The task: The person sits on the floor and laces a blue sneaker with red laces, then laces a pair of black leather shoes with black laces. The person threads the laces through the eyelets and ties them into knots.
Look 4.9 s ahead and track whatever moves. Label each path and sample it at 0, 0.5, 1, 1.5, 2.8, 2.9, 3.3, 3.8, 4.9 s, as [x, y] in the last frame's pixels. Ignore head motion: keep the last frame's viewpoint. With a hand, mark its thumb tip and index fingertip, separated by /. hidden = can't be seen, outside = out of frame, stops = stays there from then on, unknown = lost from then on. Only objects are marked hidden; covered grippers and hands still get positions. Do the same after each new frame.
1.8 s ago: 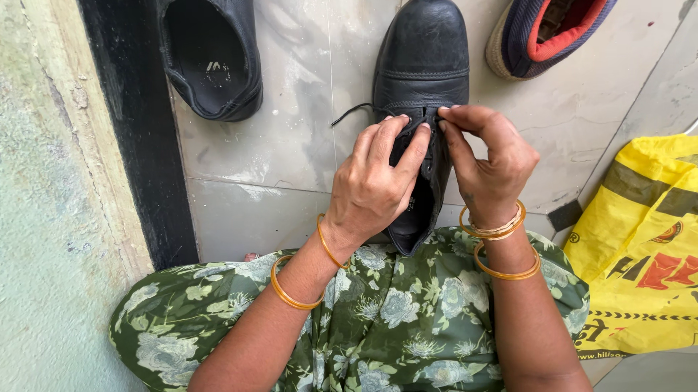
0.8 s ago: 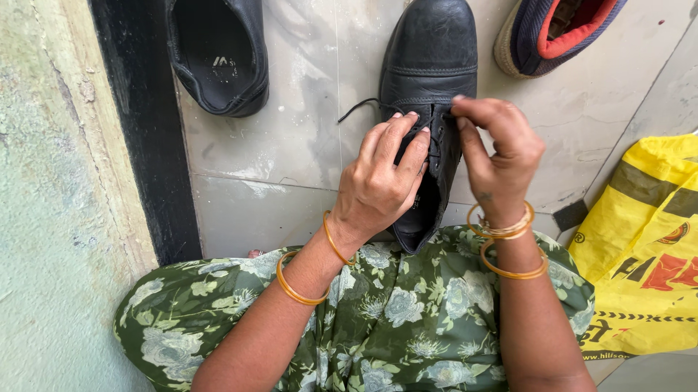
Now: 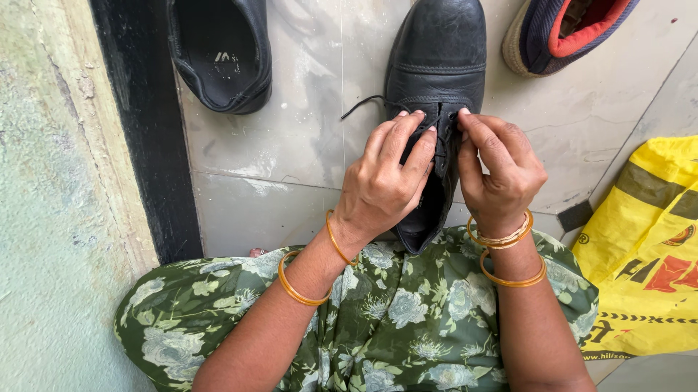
black shoelace: [445, 123] [445, 122] [448, 120] [447, 121] [447, 121] [446, 122] [445, 121] [447, 124] [412, 113]
left hand: [425, 157]/[432, 127] [426, 157]/[433, 128] [426, 154]/[432, 128] [428, 153]/[434, 128] [428, 161]/[433, 129] [428, 161]/[433, 129] [428, 159]/[433, 128] [429, 159]/[435, 128] [385, 115]/[399, 110]
right hand: [469, 132]/[464, 114] [457, 122]/[465, 107] [463, 118]/[469, 110] [461, 116]/[466, 113] [460, 119]/[464, 116] [460, 123]/[463, 118] [459, 120]/[462, 114] [461, 116]/[468, 115] [459, 148]/[471, 129]

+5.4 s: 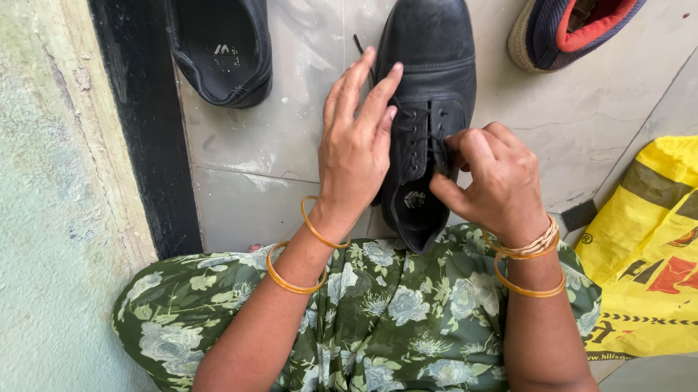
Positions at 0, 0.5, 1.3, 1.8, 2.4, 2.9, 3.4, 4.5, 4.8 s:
black shoelace: [414, 128] [425, 132] [415, 125] [412, 123] [444, 142] [438, 141] [439, 140] [445, 138] [447, 135]
left hand: [388, 108]/[395, 69] [414, 133]/[400, 109] [409, 143]/[397, 123] [428, 142]/[419, 124] [432, 153]/[424, 141] [432, 153]/[424, 149] [432, 153]/[423, 150] [418, 149]/[426, 124] [419, 135]/[415, 132]
right hand: [431, 160]/[446, 136] [430, 151]/[444, 120] [442, 163]/[454, 130] [451, 167]/[458, 145] [466, 144]/[467, 134] [450, 143]/[459, 136] [449, 149]/[456, 139] [474, 136]/[480, 130] [497, 118]/[505, 112]

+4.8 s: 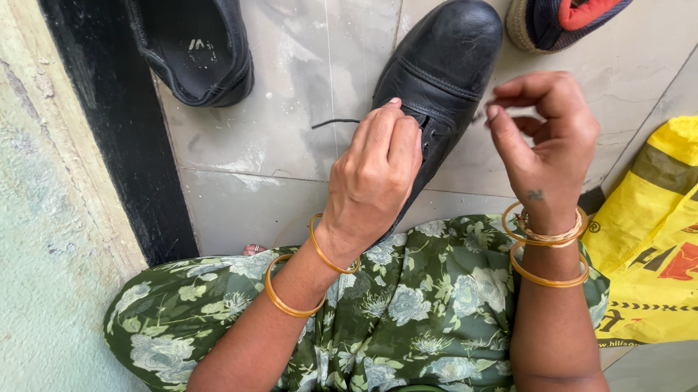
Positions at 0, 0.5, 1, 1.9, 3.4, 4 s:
black shoelace: [442, 127] [403, 126] [435, 135] [429, 137] [428, 136] [423, 132]
left hand: [412, 129]/[407, 127] [373, 106]/[374, 106] [423, 134]/[431, 118] [403, 139]/[418, 123] [403, 137]/[417, 122] [409, 120]/[411, 107]
right hand: [496, 108]/[504, 101] [458, 131]/[459, 125] [447, 138]/[458, 126] [445, 137]/[472, 123] [438, 133]/[464, 119] [443, 136]/[444, 118]

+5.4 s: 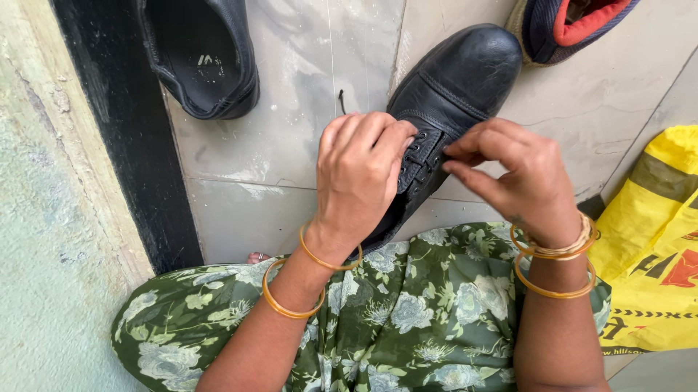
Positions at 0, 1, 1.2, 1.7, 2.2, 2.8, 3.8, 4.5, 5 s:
black shoelace: [428, 156] [462, 173] [468, 190] [477, 162] [417, 164] [433, 167] stops
left hand: [411, 141]/[415, 128] [409, 152]/[434, 127] [401, 139]/[421, 118] [432, 161]/[431, 143] [422, 186]/[395, 109] [426, 189]/[388, 102] [401, 142]/[404, 126] [404, 142]/[407, 133] [403, 146]/[409, 138]
right hand: [450, 165]/[458, 151] [522, 214]/[516, 166] [542, 226]/[520, 178] outside [429, 171]/[443, 160] [447, 166]/[464, 150] [440, 164]/[450, 156] [453, 168]/[460, 159] [457, 179]/[460, 168]

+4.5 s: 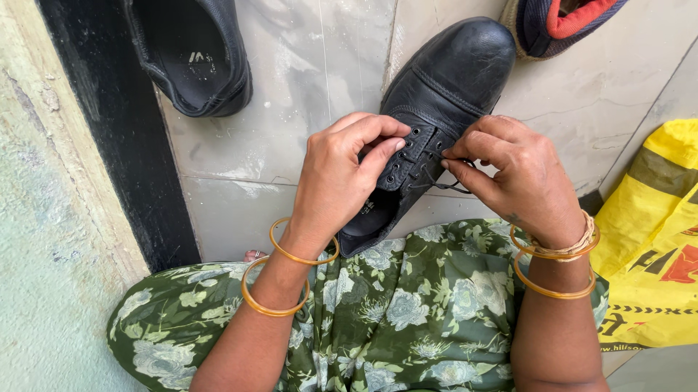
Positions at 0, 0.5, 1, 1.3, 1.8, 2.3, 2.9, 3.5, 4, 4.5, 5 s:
black leather shoe: [425, 127] [427, 127] [428, 126] [428, 129] [427, 127] [430, 132] [427, 129] [425, 115] [427, 115] [404, 120] [423, 113]
black shoelace: [428, 161] [428, 162] [429, 163] [428, 164] [428, 164] [432, 169] [483, 177] [451, 155] [453, 149] [458, 121] [430, 147]
left hand: [398, 139]/[402, 129] [398, 143]/[404, 135] [403, 145]/[411, 131] [400, 148]/[411, 139] [404, 143]/[404, 138] [409, 171]/[414, 157] [382, 190]/[412, 142] [410, 175]/[438, 127] [414, 176]/[420, 147] [417, 165]/[403, 155] [415, 149]/[412, 156]
right hand: [450, 165]/[457, 155] [454, 176]/[456, 164] [450, 176]/[455, 166] [451, 177]/[456, 167] [449, 177]/[457, 165] [446, 176]/[458, 165] [560, 174]/[550, 162] [452, 158]/[469, 145] [443, 164]/[466, 146] [427, 178]/[457, 147] [446, 168]/[473, 150]

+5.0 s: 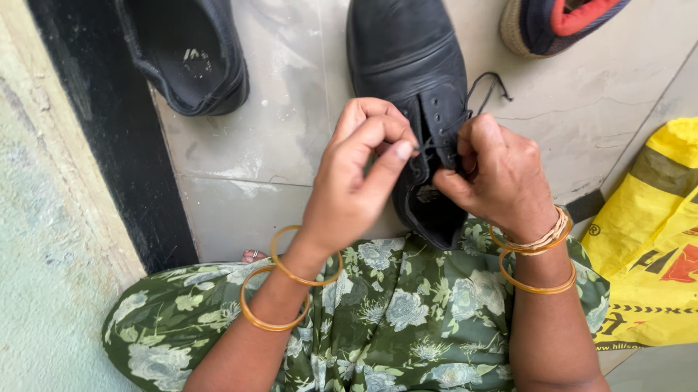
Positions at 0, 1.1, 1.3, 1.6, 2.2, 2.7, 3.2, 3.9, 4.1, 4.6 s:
black shoelace: [426, 144] [411, 117] [411, 113] [392, 122] [413, 125] [428, 127] [430, 120] [469, 122] [461, 112] [461, 113]
left hand: [411, 145]/[408, 153] [361, 107]/[383, 110] [367, 108]/[387, 114] [307, 129]/[340, 122] [376, 118]/[341, 103] [384, 119]/[376, 107] [390, 120]/[390, 109] [394, 126]/[395, 113] [383, 119]/[388, 107] [378, 114]/[388, 103]
right hand: [443, 165]/[469, 146] [429, 157]/[457, 116] [429, 157]/[450, 116] [433, 156]/[455, 113] [436, 136]/[443, 132] [454, 135]/[459, 122] [460, 126]/[469, 117] [517, 103]/[522, 103] [572, 98]/[601, 73] [479, 111]/[479, 109]

